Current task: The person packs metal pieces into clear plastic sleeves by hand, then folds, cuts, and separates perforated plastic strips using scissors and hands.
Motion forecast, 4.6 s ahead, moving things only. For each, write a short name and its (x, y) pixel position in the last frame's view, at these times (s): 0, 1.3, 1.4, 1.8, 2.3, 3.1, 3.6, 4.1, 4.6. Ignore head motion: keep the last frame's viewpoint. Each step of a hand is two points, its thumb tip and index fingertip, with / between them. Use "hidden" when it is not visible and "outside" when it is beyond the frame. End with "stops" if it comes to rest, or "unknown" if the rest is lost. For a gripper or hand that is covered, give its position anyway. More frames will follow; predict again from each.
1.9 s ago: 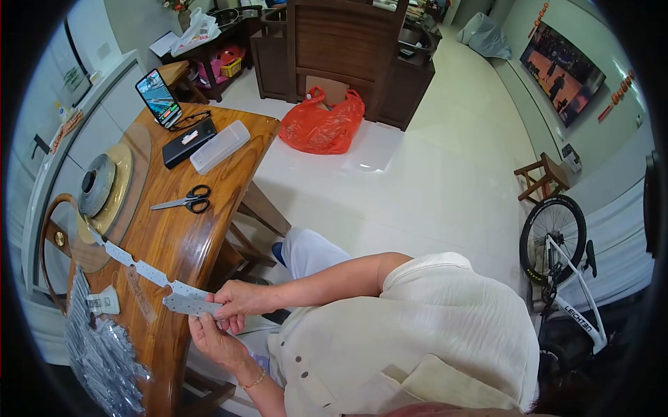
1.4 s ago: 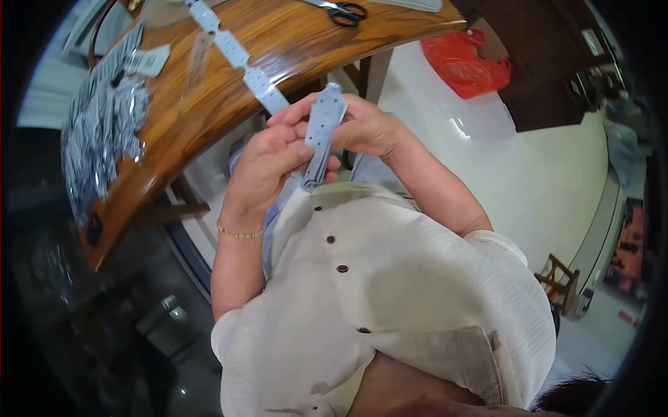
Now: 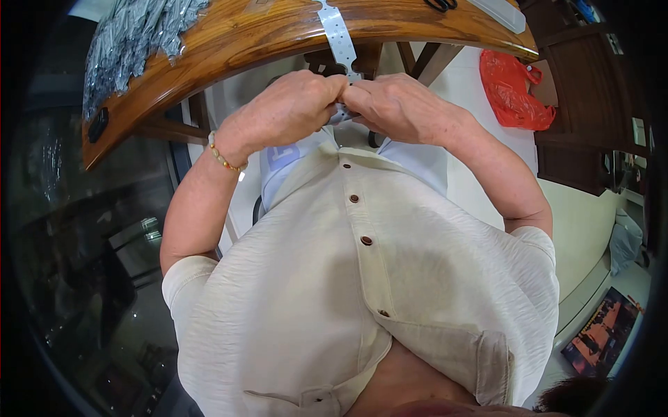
folded bundle of perforated grey strip: (340, 106) (323, 65) (317, 61) (292, 15) outside outside outside outside outside
clear plastic sleeve: outside outside outside outside outside (289, 8) outside outside outside
left hand: (334, 105)/(331, 100) (291, 64)/(303, 51) (287, 62)/(298, 47) (245, 19)/(252, 4) (301, 6)/outside (311, 46)/(296, 15) (303, 6)/(294, 8) (308, 8)/(302, 9) (308, 7)/(306, 14)
right hand: (360, 108)/(364, 103) (361, 85)/(341, 68) (360, 83)/(336, 64) (324, 34)/(303, 17) outside outside outside outside outside

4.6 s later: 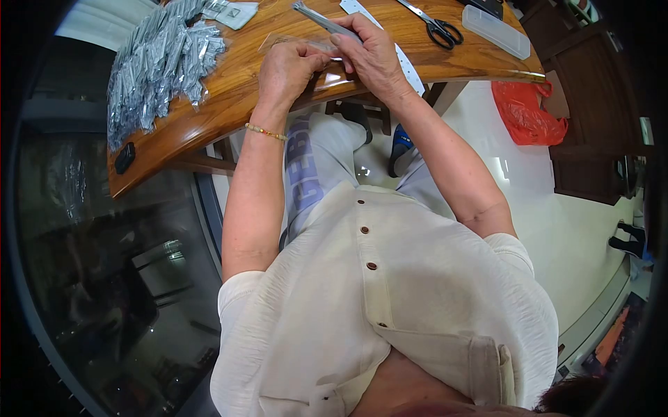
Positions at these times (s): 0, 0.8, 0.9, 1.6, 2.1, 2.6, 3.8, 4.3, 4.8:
folded bundle of perforated grey strip: (327, 23) (338, 26) (339, 26) (355, 29) (355, 31) (371, 85) (375, 67) (344, 87) (331, 85)
clear plastic sleeve: (301, 46) (305, 49) (306, 49) (314, 50) (310, 54) (308, 57) (352, 56) (319, 71) (307, 70)
left hand: (322, 56)/(320, 63) (332, 64)/(327, 64) (332, 64)/(327, 64) (336, 65)/(329, 65) (333, 62)/(328, 64) (334, 63)/(328, 66) (368, 75)/(361, 71) (320, 65)/(355, 60) (314, 65)/(348, 59)
right hand: (336, 36)/(328, 28) (344, 37)/(336, 32) (344, 37)/(337, 31) (358, 42)/(354, 34) (360, 42)/(352, 36) (382, 101)/(376, 91) (390, 91)/(385, 79) (363, 113)/(357, 96) (365, 116)/(348, 92)

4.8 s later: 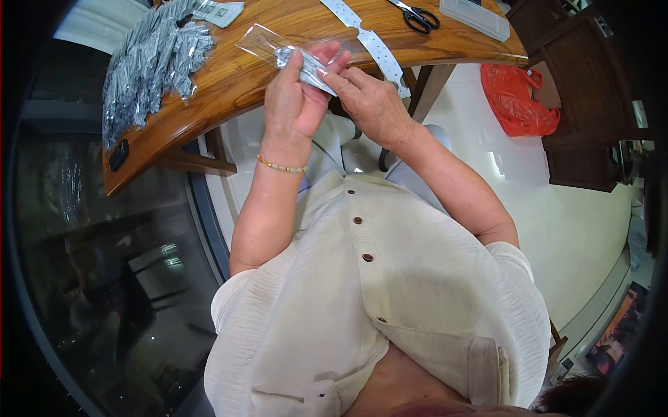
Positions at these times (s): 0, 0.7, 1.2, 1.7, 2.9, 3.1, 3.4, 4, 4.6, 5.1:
folded bundle of perforated grey strip: (308, 70) (311, 88) (312, 102) (315, 102) (142, 51) (120, 51) hidden hidden hidden hidden
long perforated grey plastic strip: (373, 45) (373, 45) (373, 45) (373, 45) (373, 45) (373, 45) (374, 48) (300, 55) (280, 90) (328, 98)
clear plastic sleeve: (285, 56) (296, 79) (298, 96) (309, 98) (141, 50) (120, 50) hidden hidden hidden hidden
left hand: (292, 52)/(325, 46) (303, 65)/(316, 69) (286, 70)/(307, 67) (315, 82)/(334, 80) (154, 51)/(156, 53) (129, 50)/(114, 63) (274, 57)/(292, 66) (304, 51)/(335, 56) (260, 191)/(278, 195) (320, 114)/(344, 114)
right hand: (342, 97)/(323, 74) (342, 108)/(328, 88) (343, 122)/(325, 102) (344, 122)/(330, 102) (292, 111)/(286, 104) (369, 126)/(363, 118) (404, 83)/(398, 84) (359, 87)/(348, 91) (269, 88)/(270, 97) (335, 150)/(336, 157)

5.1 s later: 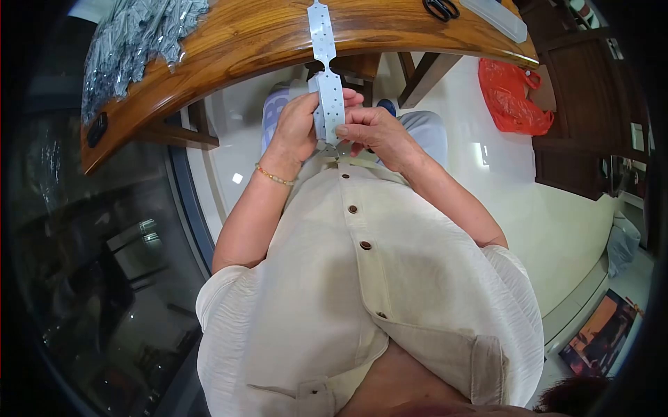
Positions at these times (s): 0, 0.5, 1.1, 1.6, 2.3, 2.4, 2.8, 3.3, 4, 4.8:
long perforated grey plastic strip: (328, 73) (318, 74) (259, 88) (318, 79) (265, 99) (265, 89) (297, 85) (320, 78) (265, 97) (319, 75)
left hand: (323, 90)/(349, 92) (319, 89)/(345, 100) (245, 209)/(258, 225) (318, 91)/(343, 98) (273, 162)/(287, 173) (271, 200)/(279, 205) (245, 140)/(267, 142) (318, 89)/(345, 101) (271, 175)/(273, 185) (319, 85)/(346, 91)
right hand: (337, 130)/(337, 137) (326, 138)/(329, 144) (257, 81)/(261, 91) (329, 128)/(334, 141) (306, 115)/(300, 122) (269, 78)/(264, 87) (295, 102)/(292, 115) (325, 129)/(329, 139) (280, 75)/(282, 87) (326, 122)/(326, 131)

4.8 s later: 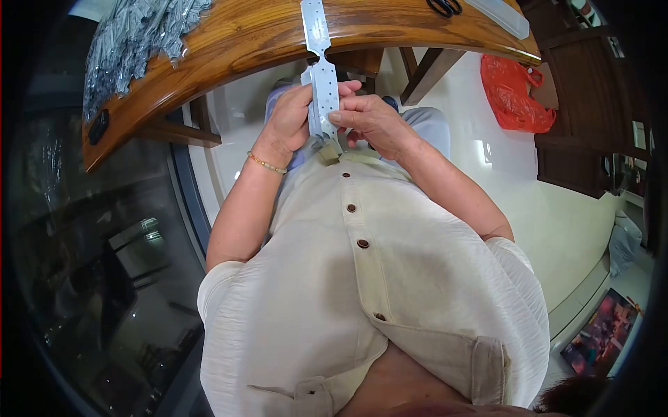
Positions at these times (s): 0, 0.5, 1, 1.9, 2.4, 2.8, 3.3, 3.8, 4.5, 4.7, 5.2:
long perforated grey plastic strip: (323, 71) (322, 73) (320, 73) (330, 67) (337, 57) (327, 66) (327, 62) (311, 62) (299, 47) (296, 47) (304, 51)
left hand: (323, 80)/(349, 86) (324, 83)/(346, 98) (333, 87)/(346, 109) (344, 90)/(356, 105) (345, 87)/(347, 100) (343, 85)/(350, 100) (342, 80)/(354, 98) (324, 61)/(343, 76) (318, 35)/(333, 54) (319, 34)/(330, 55) (318, 37)/(336, 58)
right hand: (330, 116)/(330, 126) (329, 125)/(331, 132) (329, 126)/(333, 134) (333, 77)/(318, 85) (318, 66)/(312, 85) (330, 74)/(314, 85) (328, 64)/(314, 72) (328, 116)/(320, 113) (336, 110)/(338, 122) (334, 115)/(350, 114) (344, 112)/(343, 118)

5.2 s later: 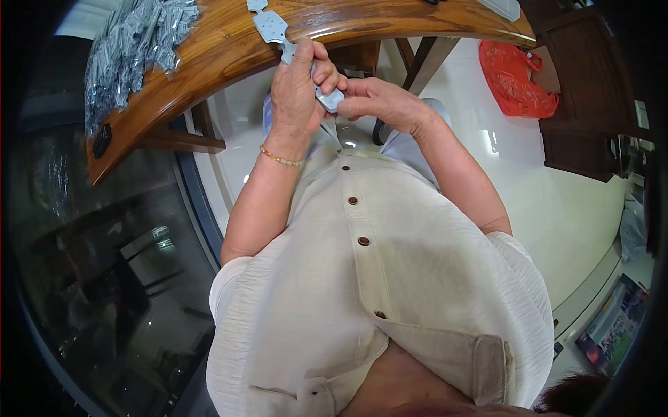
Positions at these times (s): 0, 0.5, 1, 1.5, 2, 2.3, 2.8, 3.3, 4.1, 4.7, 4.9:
long perforated grey plastic strip: (289, 52) (299, 54) (289, 50) (307, 46) (298, 46) (283, 34) (285, 27) (279, 40) (280, 70) (293, 73) (293, 73)
black-handled scissors: outside outside outside outside outside outside outside outside (378, 106) (343, 103) (343, 102)
left hand: (301, 37)/(321, 56) (313, 72)/(318, 60) (309, 86)/(312, 70) (315, 94)/(319, 71) (306, 97)/(314, 77) (291, 87)/(295, 58) (290, 69)/(279, 35) (288, 79)/(298, 59) (287, 102)/(298, 85) (295, 108)/(307, 97) (297, 109)/(311, 97)
right hand: (335, 108)/(336, 115) (329, 101)/(325, 116) (351, 90)/(336, 90) (319, 69)/(299, 74) (309, 43)/(289, 48) (283, 14)/(292, 17) outside outside (393, 126)/(394, 111) (358, 119)/(358, 108) (355, 115)/(358, 110)

